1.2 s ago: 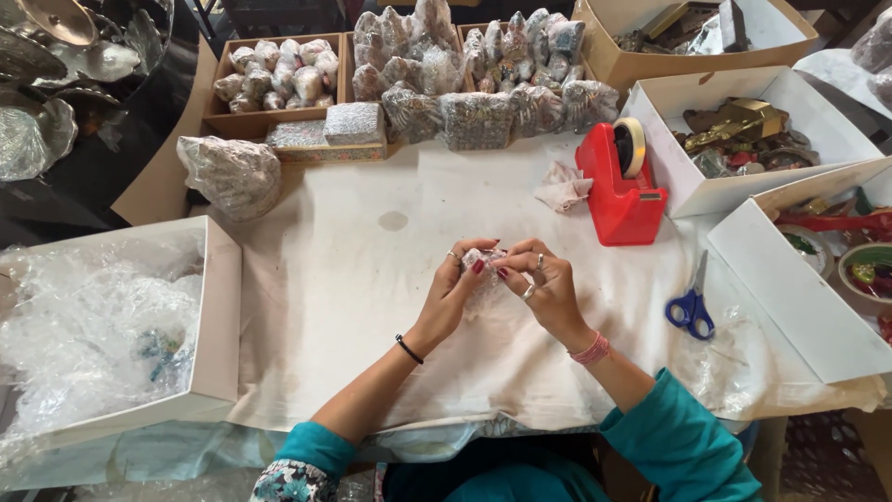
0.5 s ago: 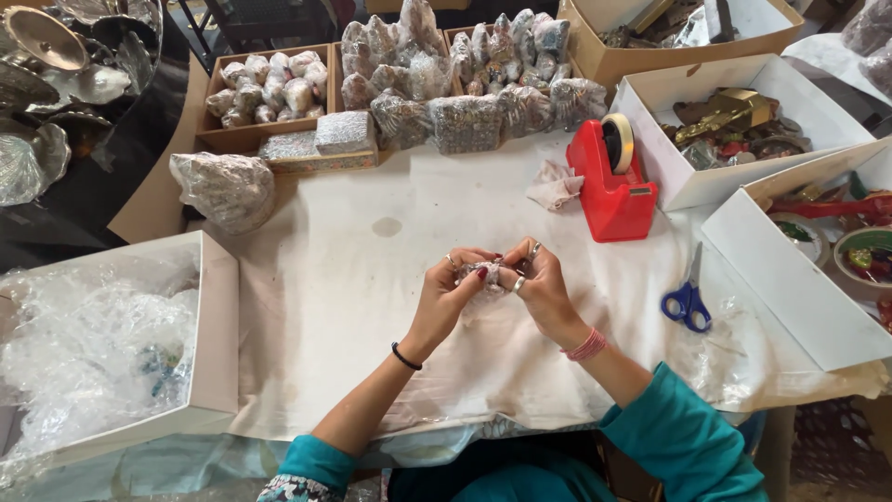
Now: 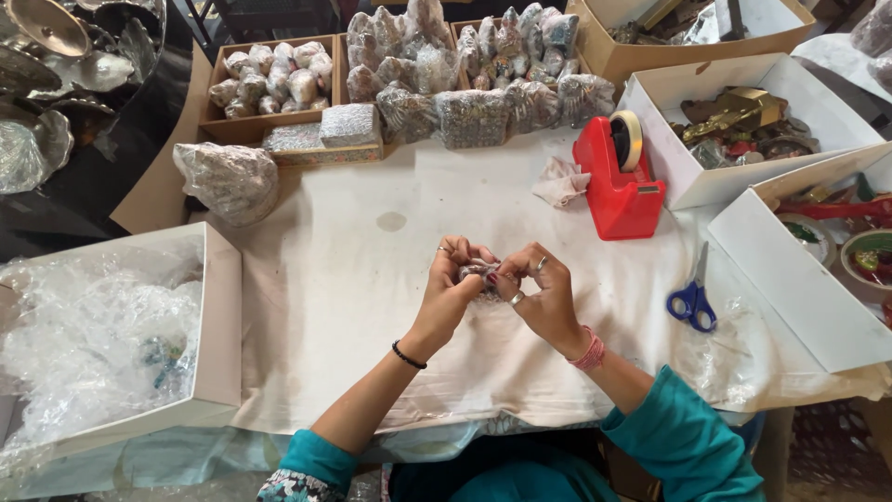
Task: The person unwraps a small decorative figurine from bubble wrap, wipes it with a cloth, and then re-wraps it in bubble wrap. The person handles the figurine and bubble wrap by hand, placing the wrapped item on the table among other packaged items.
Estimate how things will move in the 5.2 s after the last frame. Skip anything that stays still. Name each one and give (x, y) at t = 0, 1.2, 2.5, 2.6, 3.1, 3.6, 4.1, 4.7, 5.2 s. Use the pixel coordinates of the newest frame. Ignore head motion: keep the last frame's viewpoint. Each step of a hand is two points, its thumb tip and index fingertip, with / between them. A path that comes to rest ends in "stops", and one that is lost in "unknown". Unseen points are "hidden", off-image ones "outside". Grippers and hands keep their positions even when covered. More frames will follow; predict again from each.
small bubble-wrapped figurine: (482, 275) (487, 264) (504, 274) (505, 275) (505, 273) (509, 288) (497, 294) stops
left hand: (477, 280)/(468, 256) (481, 285)/(476, 272) (501, 295)/(493, 286) (503, 294)/(497, 283) (501, 292)/(497, 280) (500, 308)/(499, 291) (503, 312)/(503, 295) (506, 313)/(507, 292) (511, 315)/(499, 269)
right hand: (497, 278)/(504, 273) (491, 287)/(498, 259) (668, 172)/(654, 184) (662, 174)/(659, 176) (664, 207)/(655, 209) (573, 257)/(570, 256) (522, 289)/(521, 283) stops

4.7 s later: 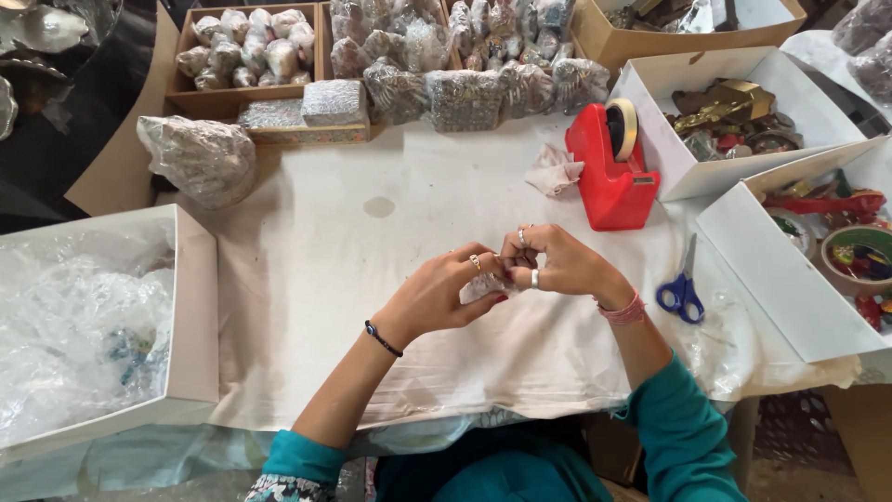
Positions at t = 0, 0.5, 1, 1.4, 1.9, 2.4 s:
small bubble-wrapped figurine: (488, 283) (492, 282) (488, 285) (485, 290) (467, 269) (469, 244)
left hand: (499, 301)/(500, 279) (504, 303)/(491, 256) (504, 302)/(491, 252) (490, 309)/(493, 265) (478, 290)/(465, 230) (471, 262)/(446, 208)
right hand: (515, 276)/(512, 271) (518, 278)/(517, 275) (511, 281)/(519, 274) (500, 285)/(526, 258) (492, 260)/(494, 256) (497, 248)/(515, 200)

